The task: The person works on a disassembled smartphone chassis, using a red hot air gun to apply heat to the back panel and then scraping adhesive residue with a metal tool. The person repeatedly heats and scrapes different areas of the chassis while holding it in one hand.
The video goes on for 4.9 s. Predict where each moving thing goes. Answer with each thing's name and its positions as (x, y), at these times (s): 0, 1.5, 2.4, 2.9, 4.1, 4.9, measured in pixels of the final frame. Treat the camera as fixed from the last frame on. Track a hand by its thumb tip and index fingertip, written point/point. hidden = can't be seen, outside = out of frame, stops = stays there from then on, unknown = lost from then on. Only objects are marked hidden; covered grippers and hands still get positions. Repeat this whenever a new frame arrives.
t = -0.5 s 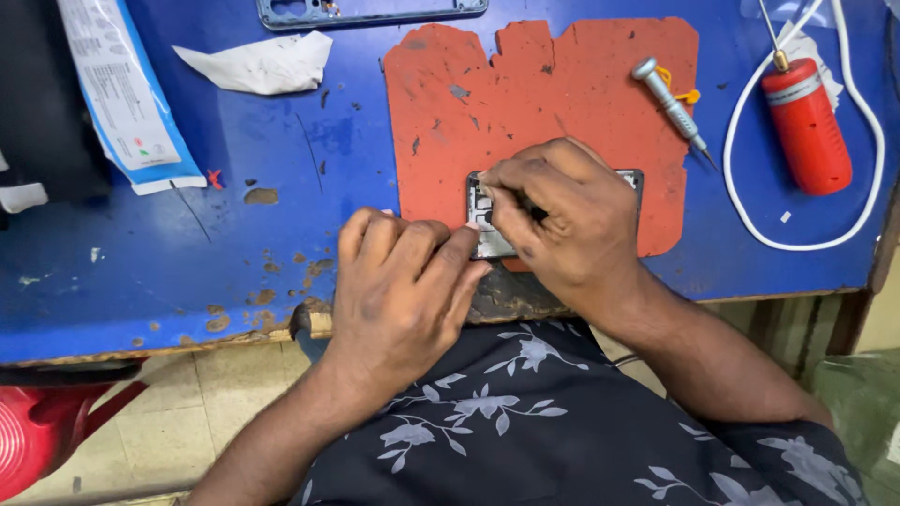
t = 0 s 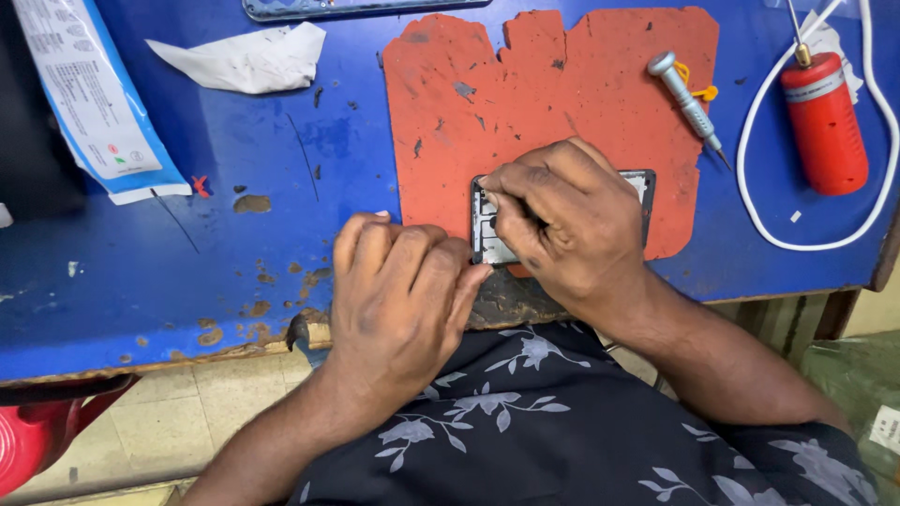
thin metal scraping tool: (523, 207) (526, 227) (514, 221) (514, 213) (520, 212) (512, 206)
left hand: (484, 267)/(464, 250) (485, 273)/(467, 260) (471, 281)/(485, 256) stops
right hand: (498, 193)/(497, 178) (504, 218)/(501, 204) (495, 215)/(496, 202) (496, 207)/(499, 191) (501, 202)/(504, 189) (497, 199)/(496, 185)

